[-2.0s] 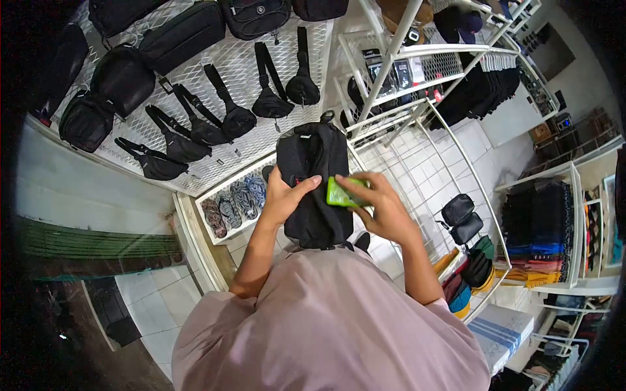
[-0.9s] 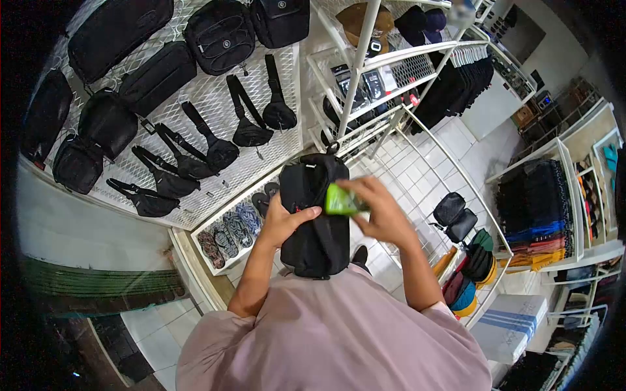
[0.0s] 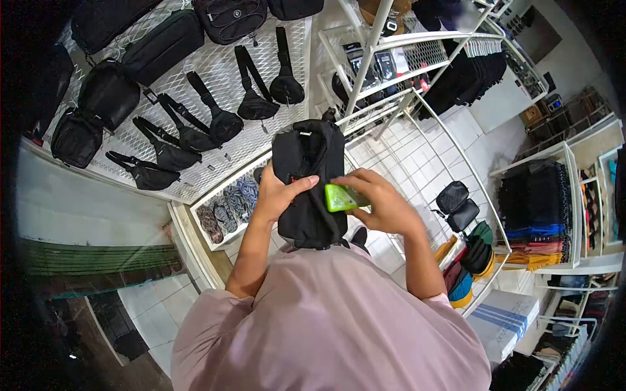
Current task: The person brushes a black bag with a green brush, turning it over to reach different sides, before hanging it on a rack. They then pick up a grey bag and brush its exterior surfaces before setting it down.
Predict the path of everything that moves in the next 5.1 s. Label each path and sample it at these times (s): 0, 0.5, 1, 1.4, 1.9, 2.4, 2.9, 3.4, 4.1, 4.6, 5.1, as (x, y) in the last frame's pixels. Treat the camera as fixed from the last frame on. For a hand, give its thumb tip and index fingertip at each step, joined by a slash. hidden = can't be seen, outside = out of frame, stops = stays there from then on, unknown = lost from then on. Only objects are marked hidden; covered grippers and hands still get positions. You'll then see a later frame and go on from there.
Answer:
black and grey pouch bag: (310, 183) (337, 177) (331, 142) (311, 143) (336, 129) (364, 130) (373, 139) (343, 117) (362, 122) (363, 115) (391, 131)
green scrub brush: (344, 196) (372, 155) (380, 154) (378, 159) (384, 145) (395, 119) (405, 101) (393, 140) (398, 131) (431, 138) (439, 131)
left hand: (317, 180)/(311, 159) (340, 171)/(332, 153) (345, 144)/(321, 130) (321, 142)/(300, 134) (344, 131)/(320, 115) (370, 129)/(349, 117) (379, 138)/(361, 122) (354, 119)/(333, 108) (365, 120)/(341, 107) (351, 115)/(325, 111) (382, 147)/(351, 101)
right hand: (353, 198)/(342, 166) (364, 174)/(373, 139) (380, 165)/(381, 134) (375, 167)/(369, 139) (381, 151)/(383, 122) (387, 132)/(397, 104) (397, 116)/(408, 90) (392, 149)/(393, 123) (393, 143)/(397, 116) (406, 143)/(418, 124) (417, 146)/(430, 117)

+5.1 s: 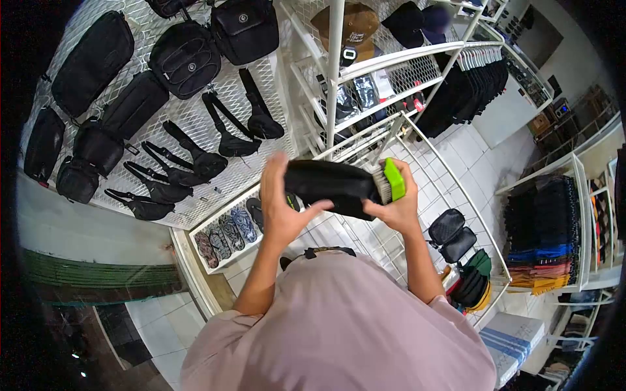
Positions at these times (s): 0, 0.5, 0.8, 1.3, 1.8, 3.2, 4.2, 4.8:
black and grey pouch bag: (330, 187) (330, 211) (313, 208) (317, 213) (328, 210) (312, 229) (323, 211) (309, 207)
green scrub brush: (390, 181) (360, 200) (360, 204) (347, 214) (365, 200) (339, 225) (375, 196) (357, 205)
left hand: (323, 203)/(283, 160) (319, 217)/(322, 193) (306, 217)/(321, 197) (307, 219)/(323, 196) (308, 220)/(322, 197) (313, 225)/(321, 205) (308, 220)/(304, 197) (296, 200)/(292, 183)
right hand: (362, 201)/(381, 165) (341, 222)/(351, 180) (342, 231)/(347, 183) (336, 234)/(336, 191) (346, 224)/(352, 180) (336, 241)/(333, 202) (355, 219)/(361, 176) (339, 217)/(350, 175)

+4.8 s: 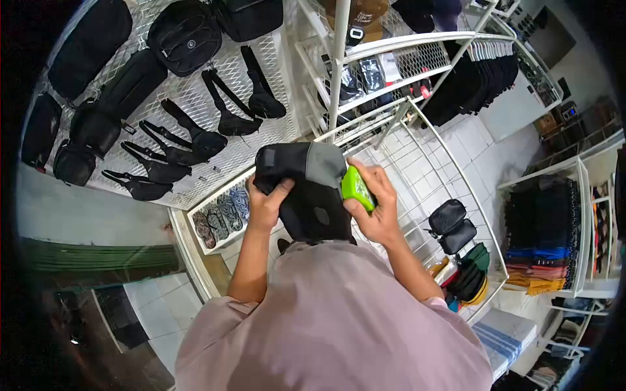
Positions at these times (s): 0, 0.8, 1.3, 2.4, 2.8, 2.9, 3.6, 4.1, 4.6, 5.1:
black and grey pouch bag: (307, 189) (327, 195) (334, 187) (325, 185) (320, 186) (333, 195) (314, 180) (326, 187) (325, 187) (327, 212)
green scrub brush: (357, 189) (366, 147) (385, 135) (353, 173) (353, 171) (374, 135) (351, 206) (376, 162) (342, 224) (376, 164)
left hand: (294, 180)/(290, 163) (314, 171)/(323, 173) (315, 171)/(314, 162) (315, 167)/(322, 161) (306, 168)/(314, 161) (312, 173)/(321, 165) (295, 160)/(310, 164) (312, 160)/(327, 166) (311, 171)/(327, 171) (316, 194)/(336, 194)
right hand: (338, 200)/(352, 156) (360, 153)/(370, 116) (377, 143)/(391, 117) (349, 174)/(371, 138) (346, 175)/(368, 139) (360, 148)/(381, 114) (341, 218)/(344, 176) (357, 189)/(363, 148) (342, 232)/(334, 194) (373, 191)/(360, 156)

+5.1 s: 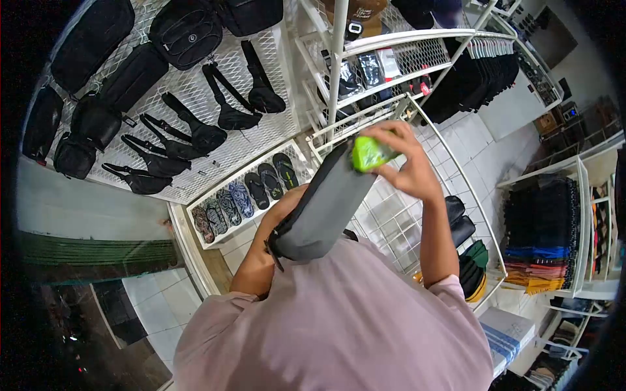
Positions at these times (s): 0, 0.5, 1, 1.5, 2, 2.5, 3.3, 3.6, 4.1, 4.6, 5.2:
black and grey pouch bag: (324, 202) (316, 218) (323, 209) (333, 204) (326, 198) (321, 209) (320, 207) (318, 187) (308, 153) (330, 156) (329, 185)
green scrub brush: (372, 153) (338, 195) (356, 186) (388, 143) (360, 171) (369, 175) (376, 183) (353, 201) (377, 169) (382, 158) (380, 167)
left hand: (313, 184)/(333, 184) (331, 214)/(338, 190) (326, 189)/(338, 184) (330, 201)/(341, 184) (322, 177)/(337, 179) (321, 190)/(335, 189) (312, 190)/(328, 189) (307, 169)/(325, 177) (290, 154)/(290, 142) (320, 169)/(280, 134) (319, 190)/(326, 170)
right hand: (370, 180)/(356, 144) (342, 223)/(320, 188) (362, 200)/(349, 161) (379, 173)/(375, 132) (359, 198)/(343, 163) (366, 197)/(356, 159) (372, 207)/(364, 165) (346, 227)/(340, 186) (344, 181)/(372, 154) (366, 180)/(382, 142) (363, 187)/(371, 150)

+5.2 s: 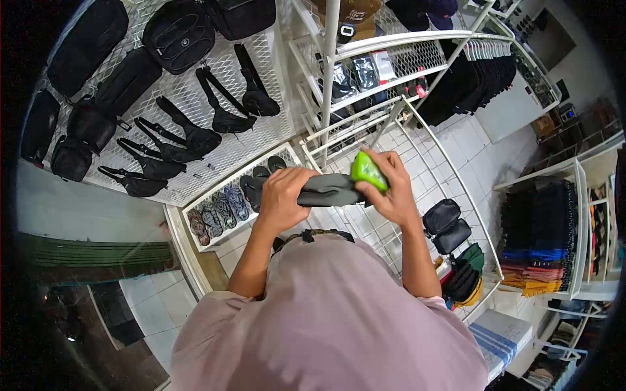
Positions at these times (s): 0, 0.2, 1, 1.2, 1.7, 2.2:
black and grey pouch bag: (318, 191) (316, 185) (308, 182) stops
green scrub brush: (369, 173) (359, 185) (335, 192) (355, 179) (344, 190) (363, 181)
right hand: (352, 192)/(360, 155) (351, 207)/(352, 165) (335, 210)/(325, 178) (344, 200)/(342, 163) (342, 203)/(341, 166) (347, 205)/(346, 167)

